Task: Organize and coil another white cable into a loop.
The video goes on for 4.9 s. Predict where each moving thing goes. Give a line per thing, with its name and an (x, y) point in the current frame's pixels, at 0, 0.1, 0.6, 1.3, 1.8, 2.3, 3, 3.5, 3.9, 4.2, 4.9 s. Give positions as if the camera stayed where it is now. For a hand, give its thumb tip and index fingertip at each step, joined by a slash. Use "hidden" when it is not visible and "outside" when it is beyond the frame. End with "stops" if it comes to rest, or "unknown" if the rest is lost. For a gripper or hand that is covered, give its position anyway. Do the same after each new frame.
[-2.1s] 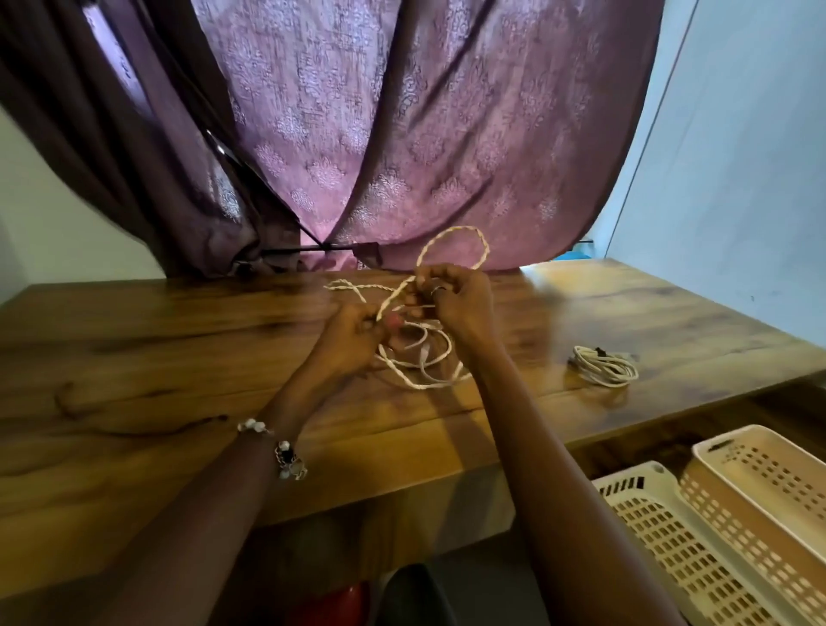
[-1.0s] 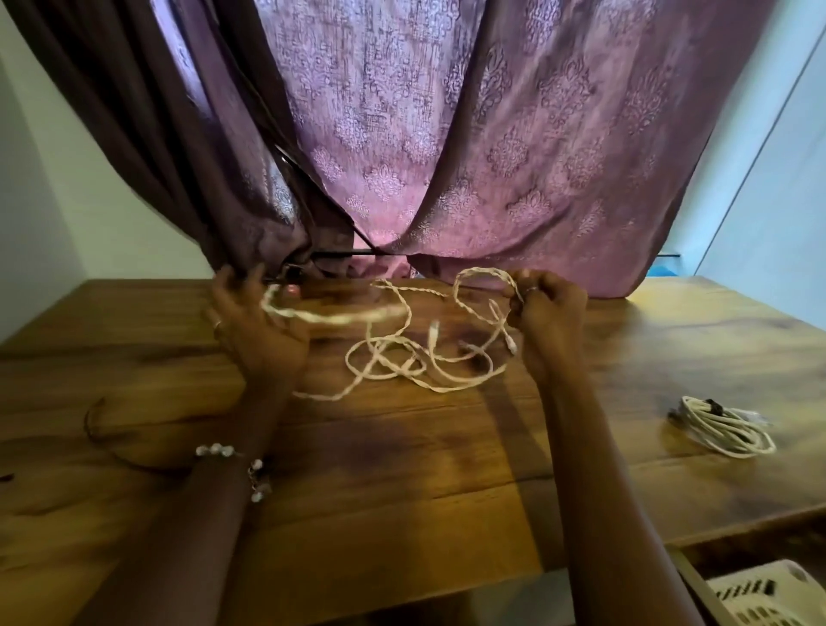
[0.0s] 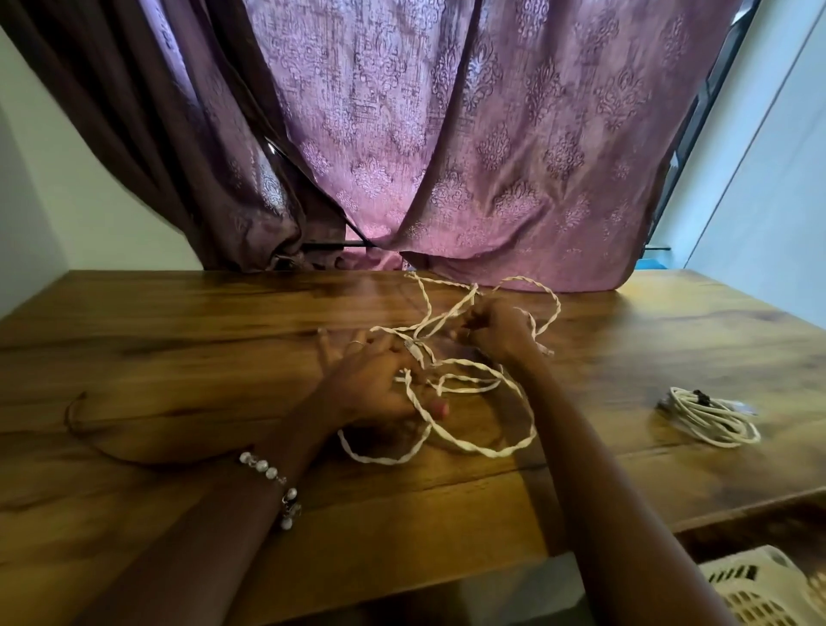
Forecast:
white twisted cable: (423, 394) (423, 402) (310, 290) (247, 301) (232, 298) (215, 297) (314, 293) (307, 309) (353, 340) (355, 338) (361, 329)
white twisted cable: (488, 320) (487, 322) (442, 330) (432, 362) (439, 350) (489, 322) (550, 335) stops
left hand: (448, 415)/(428, 385) (444, 416)/(426, 396) (289, 278)/(303, 286) (249, 287)/(241, 284) (242, 292)/(232, 296) (212, 296)/(206, 298) (292, 306)/(296, 315) (274, 296)/(265, 279) (311, 309)/(314, 307) (297, 305)/(288, 327) (272, 281)/(293, 277)
right hand: (455, 336)/(457, 330) (465, 350)/(465, 343) (491, 283)/(493, 305) (485, 336)/(479, 337) (443, 332)/(443, 337) (518, 287)/(526, 298) (428, 345)/(428, 351) (341, 286)/(341, 285) (355, 314)/(376, 351) (380, 346)/(390, 356) (409, 263)/(406, 249)

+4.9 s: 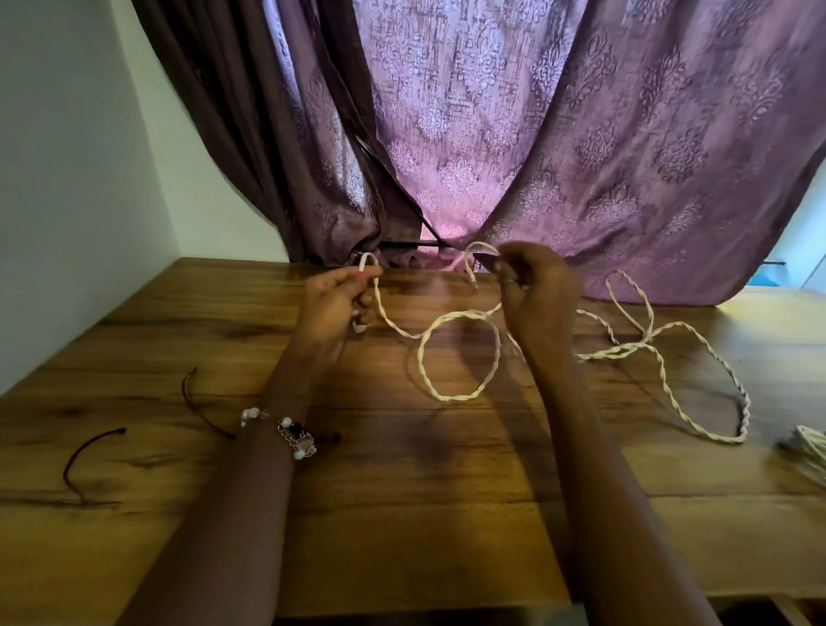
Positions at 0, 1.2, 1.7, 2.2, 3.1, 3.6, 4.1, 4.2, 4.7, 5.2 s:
white twisted cable: (445, 329) (436, 335) (398, 301) (411, 298) (380, 286) (393, 300) (399, 300) (405, 300) (383, 307) (398, 307)
left hand: (363, 276)/(383, 274) (397, 288)/(408, 332) (300, 251)/(322, 263) (371, 262)/(373, 286) (320, 248)/(331, 275) (342, 257)/(351, 286) (341, 255)/(355, 277) (349, 253)/(361, 277) (346, 247)/(366, 269) (413, 298)/(417, 296)
right hand: (501, 266)/(498, 252) (443, 327)/(455, 307) (466, 349)/(455, 338) (418, 331)/(404, 326) (489, 336)/(512, 331) (459, 321)/(429, 305) (481, 320)/(478, 318) (498, 311)/(498, 304) (435, 353)/(429, 338) (447, 316)/(453, 301)

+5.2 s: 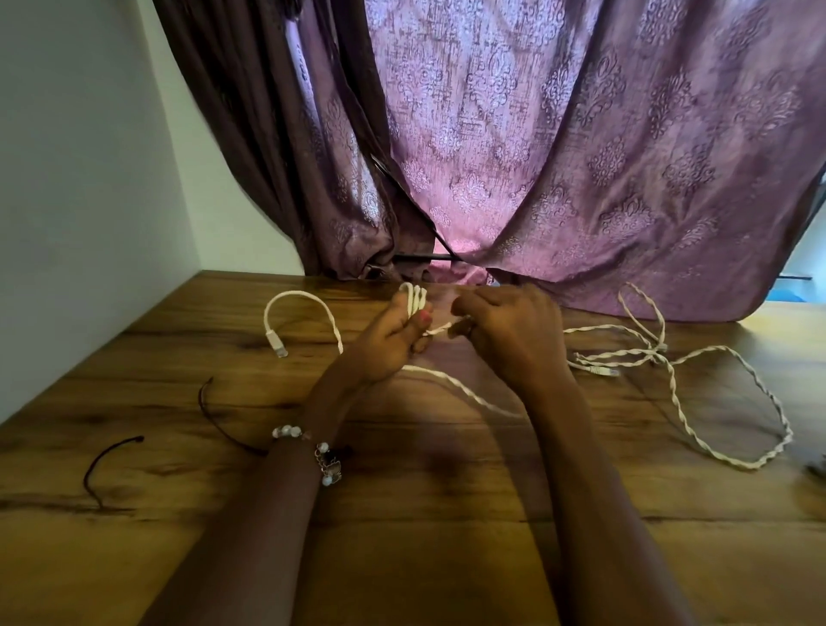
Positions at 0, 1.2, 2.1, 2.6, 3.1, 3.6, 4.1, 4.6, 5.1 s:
white twisted cable: (410, 320) (447, 344) (422, 326) (388, 320) (337, 309) (338, 281) (330, 257) (349, 259) (388, 292)
long black cable tie: (230, 438) (230, 438) (230, 438) (230, 438) (230, 438) (346, 379) (317, 414) (358, 418) (358, 418)
left hand: (426, 311)/(429, 309) (432, 302)/(442, 318) (403, 280)/(412, 298) (386, 285)/(389, 307) (350, 288)/(357, 309) (329, 262)/(328, 283) (317, 243)/(322, 259) (312, 247)/(332, 267) (365, 287)/(367, 314)
right hand: (459, 329)/(465, 314) (521, 281)/(514, 293) (480, 314)/(483, 307) (440, 289)/(485, 263) (328, 447)/(334, 438) (415, 337)/(413, 346) (387, 325)/(387, 331) (479, 305)/(484, 315) (580, 322)/(582, 299)

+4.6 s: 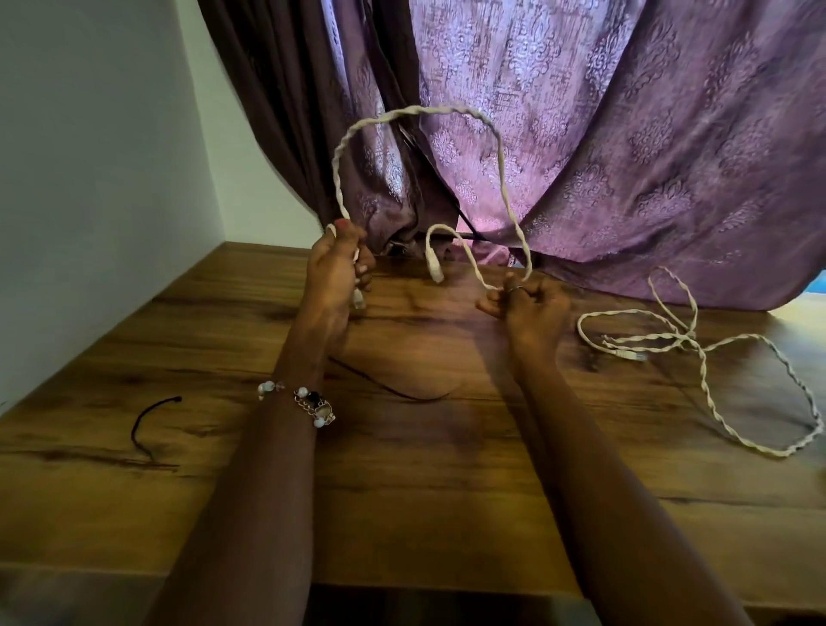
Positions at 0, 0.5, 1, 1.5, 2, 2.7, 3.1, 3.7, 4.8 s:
white twisted cable: (381, 232) (417, 267) (391, 303) (414, 318) (396, 305) (401, 314) (429, 306) (441, 320) (446, 286)
long black cable tie: (385, 386) (385, 386) (385, 386) (385, 386) (348, 376) (335, 351) stops
left hand: (344, 218)/(364, 240) (394, 261)/(396, 289) (407, 276)/(406, 300) (438, 283)/(421, 310) (399, 253)/(393, 283) (403, 260)/(398, 293) (410, 246)/(399, 282) (431, 268)/(419, 294) (399, 236)/(409, 267)
right hand: (508, 284)/(514, 294) (611, 305)/(614, 282) (493, 286)/(461, 260) (463, 310)/(452, 272) (381, 400)/(361, 376) (478, 310)/(452, 291) (588, 310)/(591, 304) (473, 297)/(462, 274) (567, 292)/(568, 297)

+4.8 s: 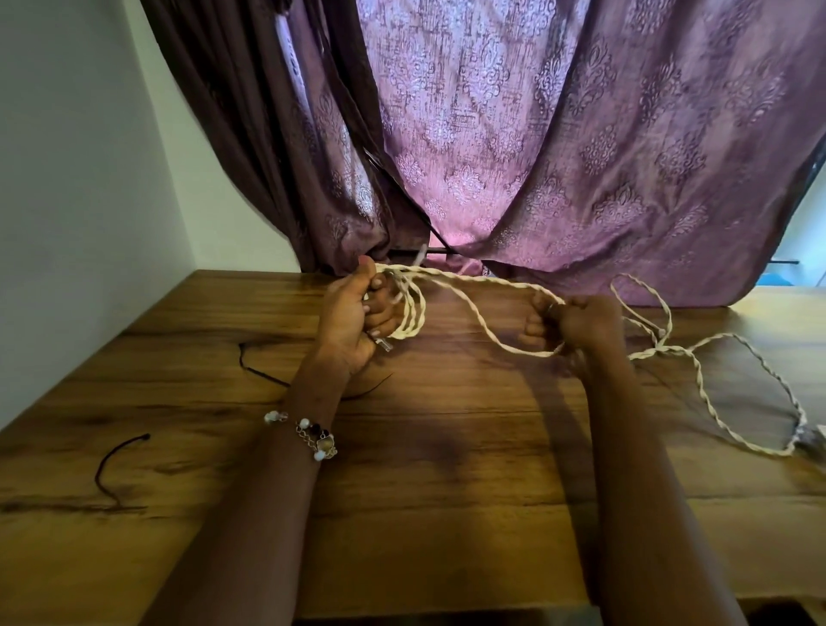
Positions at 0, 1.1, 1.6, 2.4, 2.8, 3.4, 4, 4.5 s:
white twisted cable: (416, 303) (399, 289) (411, 303) (423, 312) (442, 320) (426, 332) stops
left hand: (366, 257)/(376, 288) (348, 233)/(372, 251) (359, 256)/(373, 284) (383, 267)/(396, 287) (405, 282)/(418, 297) (407, 280)/(412, 306) (406, 269)/(418, 301) (403, 268)/(425, 305)
right hand: (533, 302)/(535, 307) (535, 352)/(525, 342) (475, 290)/(455, 280) (467, 357)/(470, 342) (484, 326)/(482, 324) (488, 377)/(473, 362) (453, 338)/(463, 321) (447, 336)/(444, 313)

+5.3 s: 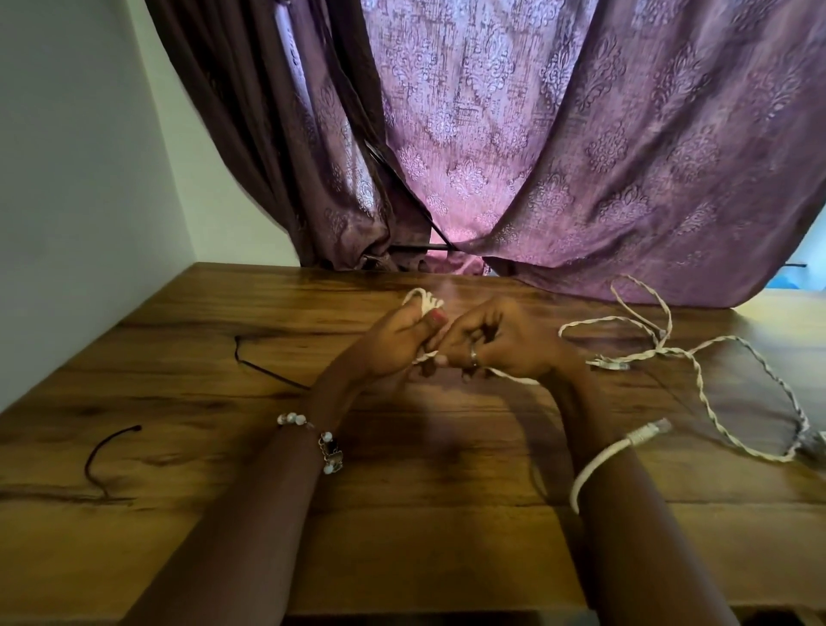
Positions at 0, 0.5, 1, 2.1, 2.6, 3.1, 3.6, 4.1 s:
white twisted cable: (423, 329) (435, 336) (366, 291) (436, 337) (405, 316) (413, 308) (429, 303) (433, 343)
left hand: (437, 310)/(442, 328) (435, 289)/(451, 312) (328, 251)/(340, 262) (444, 304)/(437, 333) (387, 260)/(388, 299) (373, 257)/(382, 296) (380, 266)/(414, 299) (387, 260)/(428, 324)
right hand: (445, 366)/(437, 359) (467, 317)/(463, 305) (451, 330)/(432, 314) unknown

